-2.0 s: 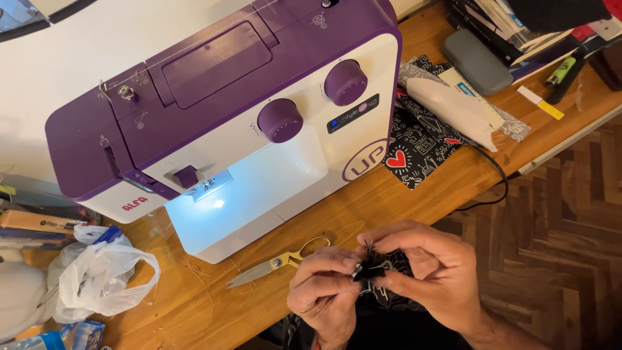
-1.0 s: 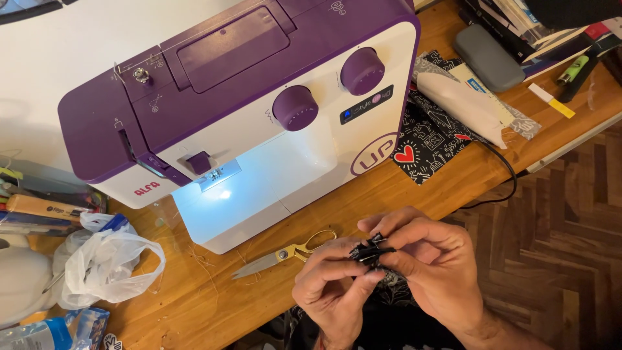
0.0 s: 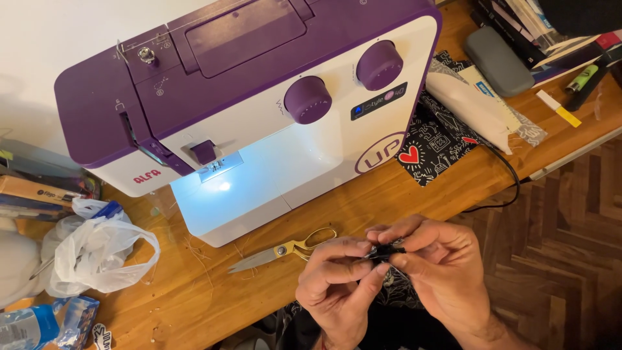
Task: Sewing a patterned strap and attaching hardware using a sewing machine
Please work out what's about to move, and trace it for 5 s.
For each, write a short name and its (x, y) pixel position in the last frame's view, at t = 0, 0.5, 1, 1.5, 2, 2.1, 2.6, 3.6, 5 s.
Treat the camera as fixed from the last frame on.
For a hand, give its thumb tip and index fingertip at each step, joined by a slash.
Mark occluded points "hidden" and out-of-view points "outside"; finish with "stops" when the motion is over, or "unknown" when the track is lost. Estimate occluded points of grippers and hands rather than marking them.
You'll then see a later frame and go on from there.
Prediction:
black and white patterned fabric strap: (385, 256) (377, 259) (371, 255) (355, 258) (348, 253) (348, 252) (356, 264) (213, 246) (208, 206)
left hand: (384, 266)/(367, 270) (377, 269)/(363, 263) (367, 262)/(355, 259) (352, 257)/(324, 236) (342, 253)/(318, 238) (343, 254)/(319, 238) (349, 269)/(328, 258) (215, 240)/(206, 241) (217, 193)/(209, 193)
right hand: (395, 261)/(402, 251) (388, 261)/(395, 252) (384, 259)/(390, 252) (368, 261)/(374, 254) (357, 260)/(363, 249) (358, 258)/(363, 249) (361, 267)/(372, 262) (236, 249)/(238, 236) (242, 209)/(230, 202)

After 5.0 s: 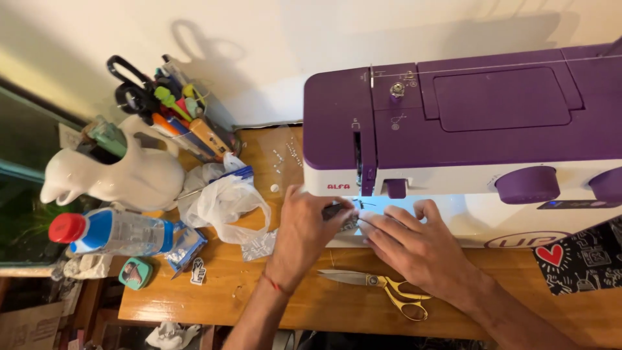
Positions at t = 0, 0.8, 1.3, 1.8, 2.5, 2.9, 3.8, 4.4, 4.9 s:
black and white patterned fabric strap: (344, 218) (353, 215) (347, 218) (348, 220) (270, 218) (266, 213) (269, 211) (272, 210) (264, 213)
left hand: (358, 211)/(351, 207) (347, 221)/(347, 212) (334, 215)/(339, 215) (340, 220)/(343, 216) (339, 224)/(346, 218) (334, 221)/(345, 221) (343, 219)/(352, 221) (340, 223)/(352, 222) (333, 215)/(347, 211)
right hand: (371, 234)/(366, 224) (367, 236)/(373, 222) (362, 239)/(366, 228) (364, 243)/(365, 226) (361, 244)/(366, 227) (366, 247)/(373, 236) (370, 249)/(381, 237) (372, 248)/(372, 228) (369, 250)/(371, 222)

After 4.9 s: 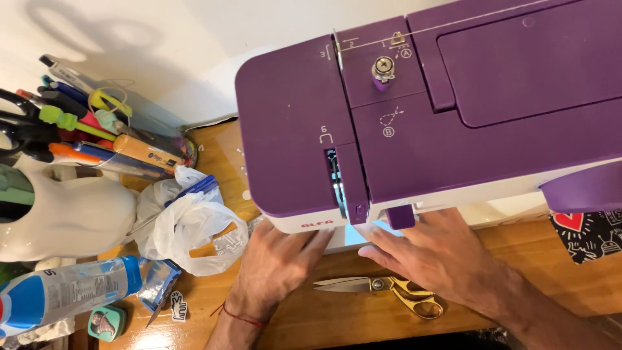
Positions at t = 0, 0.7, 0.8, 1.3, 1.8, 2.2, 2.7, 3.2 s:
left hand: (314, 226)/(331, 220) (303, 208)/(321, 204) (303, 208)/(320, 206) (303, 208)/(318, 207) (301, 205)/(319, 200) (301, 207)/(324, 200) (298, 204)/(321, 199) (309, 207)/(329, 201)
right hand: (364, 257)/(362, 224) (353, 242)/(363, 213) (352, 241)/(360, 212) (351, 238)/(358, 210) (356, 235)/(367, 211) (356, 234)/(383, 215) (356, 227)/(394, 223) (363, 223)/(395, 226)

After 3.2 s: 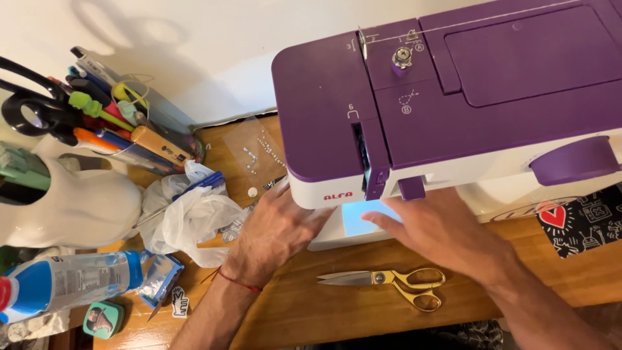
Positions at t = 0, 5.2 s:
left hand: (321, 199)/(341, 193) (329, 195)/(329, 201)

